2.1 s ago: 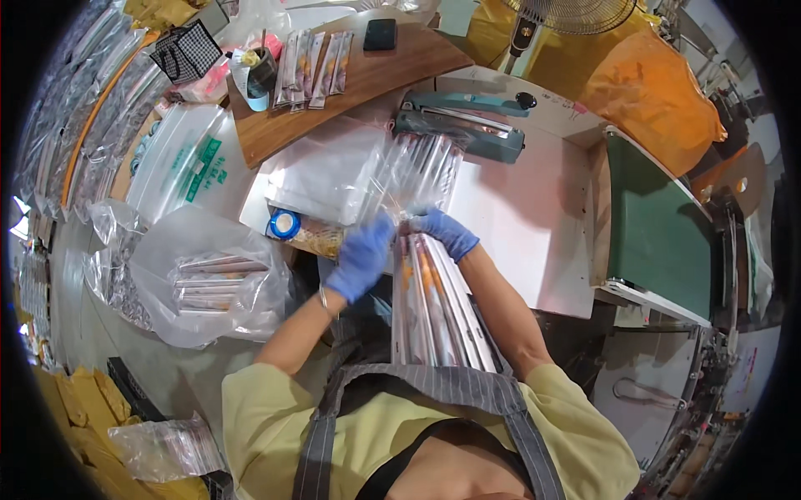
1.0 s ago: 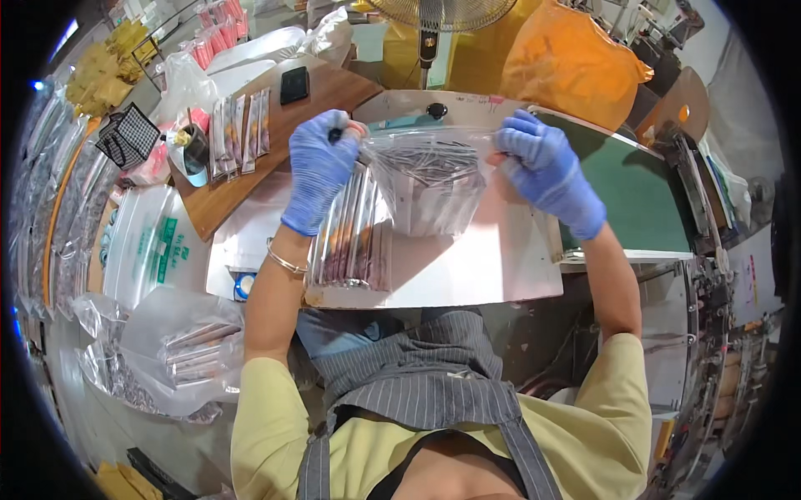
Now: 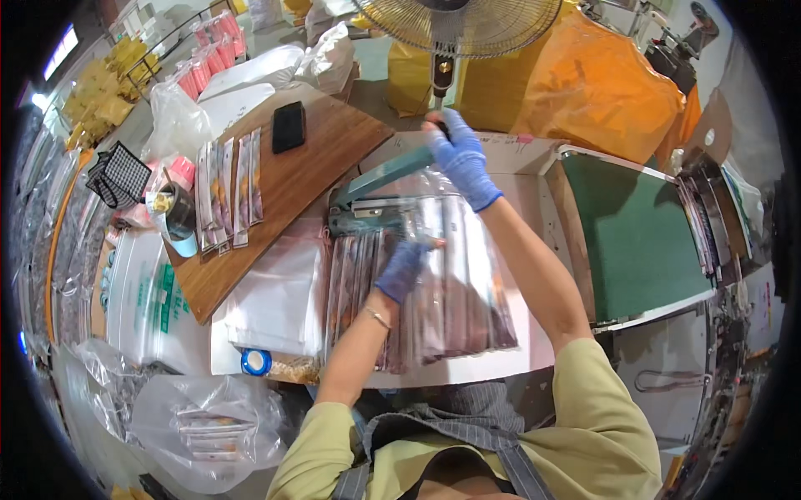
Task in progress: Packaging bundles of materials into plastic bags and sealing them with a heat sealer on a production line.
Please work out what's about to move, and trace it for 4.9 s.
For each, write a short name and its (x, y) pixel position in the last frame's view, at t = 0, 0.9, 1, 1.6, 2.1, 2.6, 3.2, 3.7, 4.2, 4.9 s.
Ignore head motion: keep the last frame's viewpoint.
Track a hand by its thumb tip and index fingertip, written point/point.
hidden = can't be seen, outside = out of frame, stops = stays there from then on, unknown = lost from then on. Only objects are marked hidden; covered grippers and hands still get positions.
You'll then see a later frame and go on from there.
clear bag of long wrapped packets: (457, 285) (342, 300) (368, 312) hidden (186, 456) hidden hidden hidden outside outside
clear bag of long wrapped packets: (359, 294) (343, 312) (370, 320) (139, 475) (209, 442) hidden hidden hidden hidden hidden
teal heat sealer: (388, 200) (404, 203) stops
clear plastic bag: hidden hidden hidden hidden hidden (306, 296) (310, 291) (326, 289) (346, 316) (346, 316)
large translucent plastic sack: (210, 431) (210, 431) (210, 431) (241, 438) (196, 436) hidden hidden (248, 451) stops
left hand: (426, 242)/(434, 241) (347, 263)/(347, 247) (355, 284)/(336, 265) (158, 446)/(145, 422) (163, 421)/(145, 391) (298, 285)/(291, 279) (304, 309)/(304, 291) (308, 319)/(306, 289) (440, 291)/(434, 265) (477, 251)/(467, 228)
right hand: (433, 129)/(435, 125) (420, 238)/(438, 220) (396, 291)/(402, 281) (168, 436)/(138, 376) (195, 449)/(177, 424) (384, 381)/(388, 371) (339, 293)/(345, 293) (348, 260)/(362, 228) (522, 345)/(530, 334) (567, 342)/(578, 330)

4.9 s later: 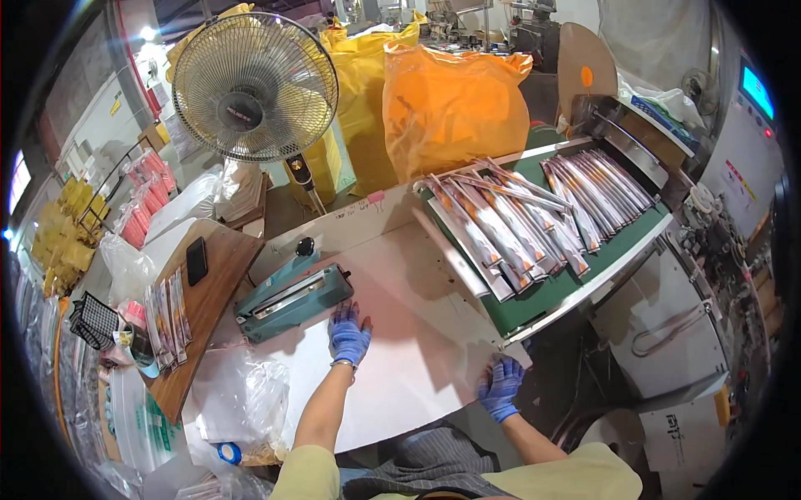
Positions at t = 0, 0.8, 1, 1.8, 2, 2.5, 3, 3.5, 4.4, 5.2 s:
bundle of long wrapped packets: (532, 219) (530, 225) (528, 240) (504, 252) (460, 301) (436, 342) (405, 320) (413, 407) (405, 469) (400, 387)
clear plastic bag: (254, 394) (254, 394) (254, 394) (254, 394) (254, 394) (254, 394) (254, 394) (254, 394) (304, 412) (376, 332)
left hand: (370, 320)/(356, 303) (383, 320)/(371, 304) (407, 318)/(393, 298) (430, 267)/(417, 266) (421, 254)/(410, 258) (434, 308)/(418, 294) (311, 301)/(377, 275) (396, 387)/(402, 348) (355, 470)/(353, 450) (415, 484)/(395, 453)
right hand: (488, 375)/(494, 360) (610, 181)/(616, 176) (626, 172)/(636, 174) (535, 185)/(545, 183) (460, 236)/(477, 224) (439, 302)/(431, 305) (423, 376)/(415, 252) (372, 373)/(362, 310) (342, 419)/(331, 414) (409, 337)/(392, 345)

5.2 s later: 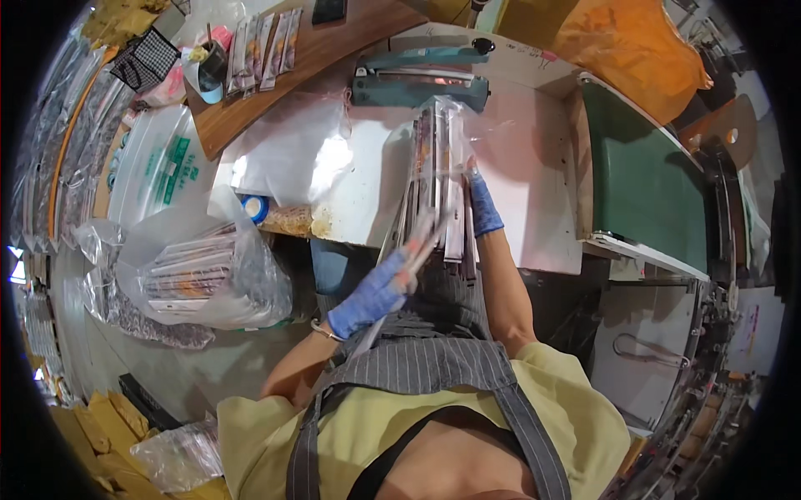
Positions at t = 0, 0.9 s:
bundle of long wrapped packets: (438, 194) (427, 161)
clear plastic bag: (441, 144) (426, 178)
left hand: (406, 276)/(408, 238) (377, 138)/(390, 143)
right hand: (473, 159)/(450, 159) (482, 198)/(480, 182)

